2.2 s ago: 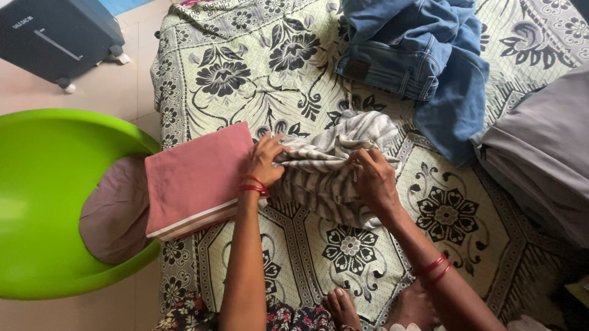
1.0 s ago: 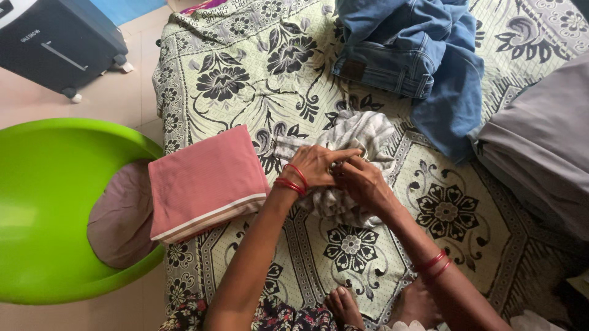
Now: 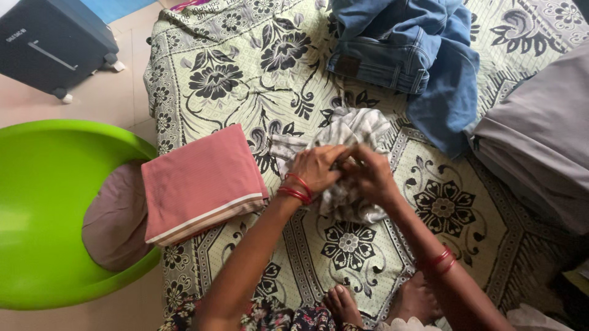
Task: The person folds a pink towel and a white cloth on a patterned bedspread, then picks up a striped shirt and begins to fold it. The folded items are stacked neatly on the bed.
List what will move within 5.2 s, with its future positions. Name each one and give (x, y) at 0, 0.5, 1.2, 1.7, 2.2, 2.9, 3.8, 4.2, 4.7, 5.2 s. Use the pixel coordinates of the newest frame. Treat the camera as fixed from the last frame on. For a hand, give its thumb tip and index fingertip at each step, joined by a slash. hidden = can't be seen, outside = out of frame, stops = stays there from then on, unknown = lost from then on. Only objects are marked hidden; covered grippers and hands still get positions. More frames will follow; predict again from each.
grey and white striped garment: (341, 164) (324, 156) (303, 152) (307, 156) (303, 153) (298, 153) (317, 174) (276, 148) (303, 110) (312, 155)
left hand: (340, 168)/(345, 146) (295, 141)/(289, 124) (263, 140)/(262, 120) (276, 157)/(277, 137) (271, 146)/(265, 128) (250, 121)/(235, 124) (299, 173)/(306, 158) (250, 160)/(257, 141) (193, 119)/(182, 97) (254, 145)/(258, 129)
right hand: (343, 163)/(343, 158) (366, 150)/(368, 133) (326, 193)/(326, 175) (350, 151)/(350, 148) (349, 139)/(346, 126) (354, 149)/(351, 136) (323, 167)/(322, 156) (316, 158)/(336, 126) (374, 104)/(419, 62) (385, 156)/(374, 139)

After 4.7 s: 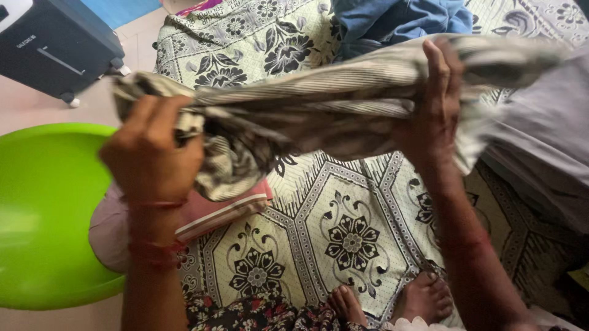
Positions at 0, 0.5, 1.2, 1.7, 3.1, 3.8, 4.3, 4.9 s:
grey and white striped garment: (308, 115) (316, 159) (313, 156) (319, 155) (325, 151) (313, 158) (303, 161) (303, 161)
left hand: (199, 125)/(189, 103) (259, 150)/(262, 133) (245, 143)/(254, 122) (242, 146)/(245, 125) (230, 143)/(226, 124) (227, 143)/(221, 125) (223, 148)/(227, 129) (227, 151)/(234, 132)
right hand: (378, 107)/(423, 66) (389, 159)/(377, 142) (371, 182)/(366, 156) (425, 146)/(419, 142) (491, 125)/(497, 116) (439, 181)/(432, 177) (394, 176)/(386, 171) (385, 139)/(396, 135)

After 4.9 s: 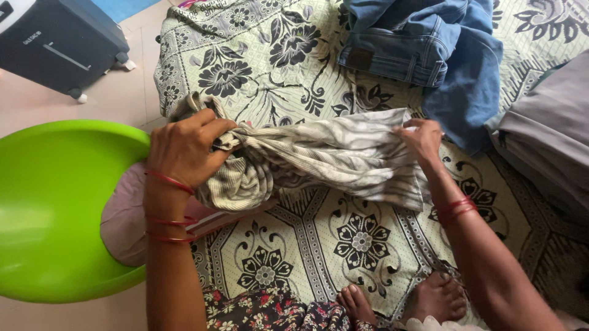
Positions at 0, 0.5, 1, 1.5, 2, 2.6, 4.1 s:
grey and white striped garment: (308, 154) (308, 155) (311, 154) (314, 153) (316, 154) (312, 156) (321, 137)
left hand: (227, 147)/(233, 127) (228, 146)/(229, 127) (231, 150)/(234, 129) (230, 147)/(230, 128) (232, 147)/(231, 128) (232, 147)/(231, 129) (214, 141)/(205, 119)
right hand: (394, 129)/(406, 125) (455, 95)/(445, 96) (420, 128)/(430, 105) (451, 116)/(454, 100) (454, 113)/(454, 108) (421, 156)/(417, 152) (534, 97)/(538, 93)

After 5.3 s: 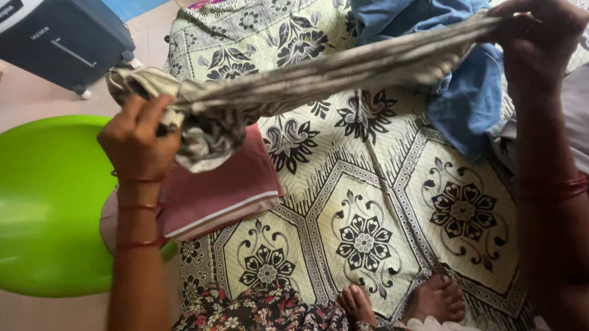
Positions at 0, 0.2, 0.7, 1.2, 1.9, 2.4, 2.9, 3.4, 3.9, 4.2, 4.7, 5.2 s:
grey and white striped garment: (294, 87) (299, 136) (319, 171) (326, 179) (326, 180) (325, 180) (324, 179) (322, 181) (323, 182) (323, 181) (318, 187) (316, 182)
left hand: (173, 123)/(170, 105) (194, 162)/(207, 143) (248, 208)/(256, 200) (265, 224)/(263, 224) (272, 222)/(267, 225) (271, 224)/(267, 228) (268, 227)/(276, 219) (253, 225)/(237, 186) (208, 197)/(198, 181) (210, 195)/(200, 182) (201, 191)/(184, 181) (201, 192)/(161, 185)
right hand: (500, 41)/(497, 31) (462, 107)/(458, 113) (448, 171)/(441, 165) (447, 201)/(437, 197) (441, 195)/(438, 192) (438, 196)/(435, 191) (437, 196)/(434, 192) (438, 194)/(434, 190) (422, 193)/(428, 185) (295, 214)/(307, 160) (253, 215)/(254, 169) (255, 210)/(255, 171)

